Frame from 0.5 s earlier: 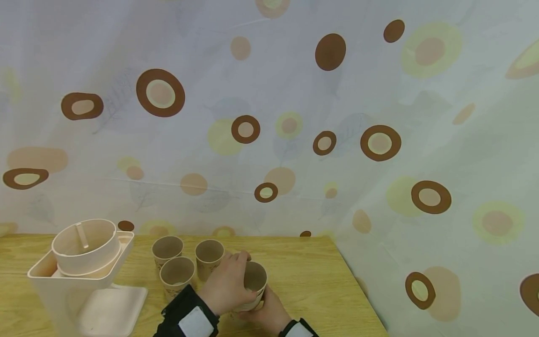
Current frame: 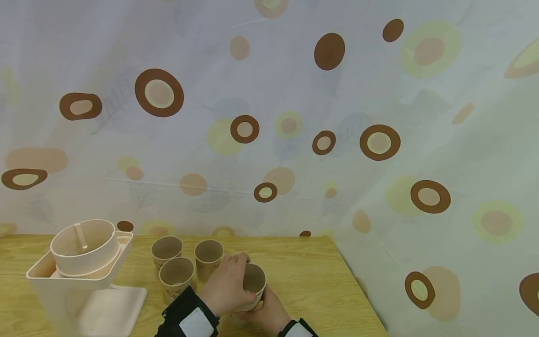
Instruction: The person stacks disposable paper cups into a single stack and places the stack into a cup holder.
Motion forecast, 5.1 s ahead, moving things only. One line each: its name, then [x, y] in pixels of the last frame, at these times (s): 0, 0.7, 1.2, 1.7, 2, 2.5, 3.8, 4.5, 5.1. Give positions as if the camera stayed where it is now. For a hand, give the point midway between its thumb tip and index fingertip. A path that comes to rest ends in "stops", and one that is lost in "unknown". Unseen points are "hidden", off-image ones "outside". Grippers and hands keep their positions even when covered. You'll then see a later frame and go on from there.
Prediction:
stack of brown paper cups: [246, 302] [246, 302] [245, 296] [244, 295] stops
brown paper cup: [176, 278] [176, 278] [176, 278] [178, 275] [177, 275] [175, 277] [198, 256] [216, 245] [228, 248]
left hand: [261, 274] [260, 276] [247, 269] [188, 266] [183, 267] [179, 268] [203, 245] [220, 233] [232, 236]

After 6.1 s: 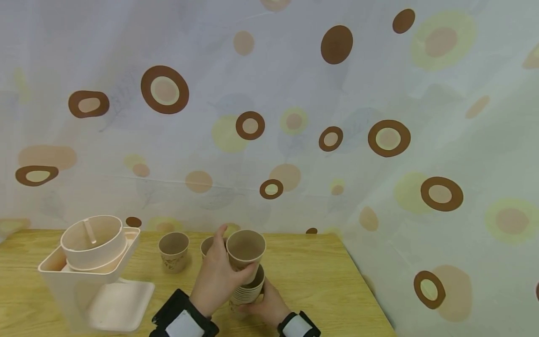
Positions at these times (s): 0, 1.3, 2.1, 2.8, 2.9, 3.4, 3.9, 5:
brown paper cup: [245, 252] [251, 259] [250, 263] [250, 266] [250, 266] stops
left hand: [249, 239] [259, 252] [258, 256] [258, 259] stops

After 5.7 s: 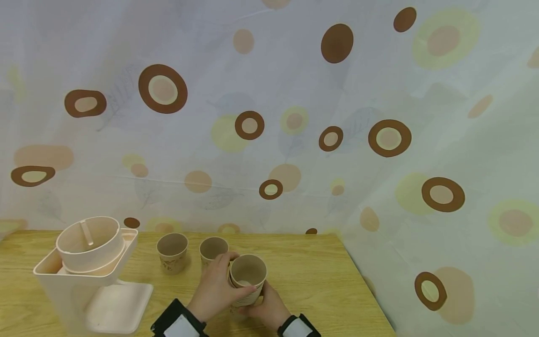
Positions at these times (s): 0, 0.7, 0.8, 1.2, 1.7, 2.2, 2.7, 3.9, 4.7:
stack of brown paper cups: [245, 301] [244, 300] [244, 301] [244, 298] [245, 290] stops
brown paper cup: [212, 252] [212, 252] [212, 252] [212, 252] [214, 254] [214, 253] [209, 256] [188, 270] [189, 264]
left hand: [256, 267] [257, 271] [256, 271] [248, 263] [217, 250] [219, 249] [217, 252] [198, 261] [199, 257]

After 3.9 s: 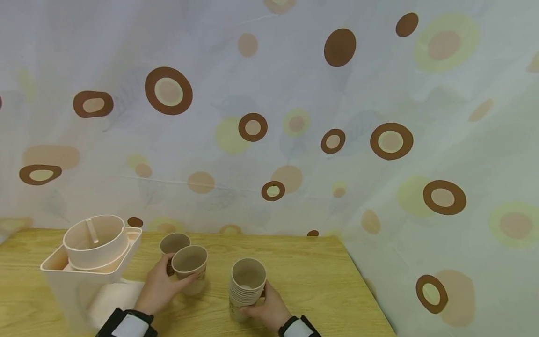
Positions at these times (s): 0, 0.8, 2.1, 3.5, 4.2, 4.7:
brown paper cup: [191, 269] [193, 263] [237, 239] [253, 254] [250, 260] [249, 262]
left hand: [200, 260] [202, 256] [244, 233] [258, 244] [255, 252] [254, 256]

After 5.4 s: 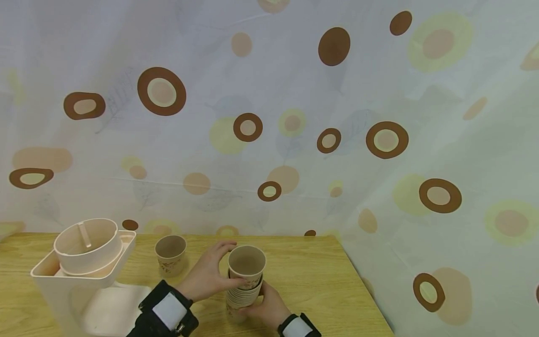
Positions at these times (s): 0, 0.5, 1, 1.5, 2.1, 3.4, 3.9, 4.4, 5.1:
left hand: [252, 261] [252, 264] [253, 266] [253, 267] [253, 270] [250, 265] [233, 254] [181, 243] [178, 247]

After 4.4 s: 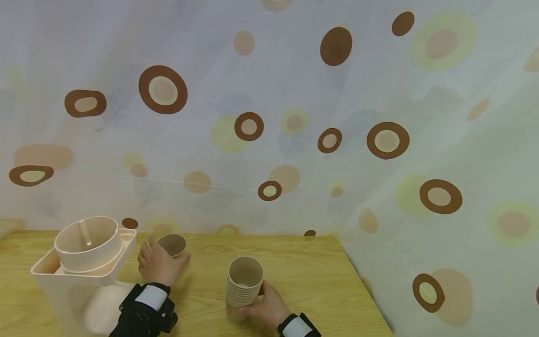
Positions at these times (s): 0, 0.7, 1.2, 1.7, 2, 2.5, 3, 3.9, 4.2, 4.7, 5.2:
stack of brown paper cups: [243, 288] [242, 288] [242, 287] [243, 288] [243, 288] [243, 288] [241, 286] [235, 286] [233, 288] [233, 292] [233, 293]
brown paper cup: [172, 250] [171, 249] [186, 245] [194, 244] [199, 241] [207, 237] [219, 234] [228, 238] [231, 240] [234, 247] [236, 252]
left hand: [181, 242] [178, 246] [194, 238] [202, 233] [207, 230] [216, 227] [227, 224] [237, 228] [239, 230] [243, 237] [245, 241]

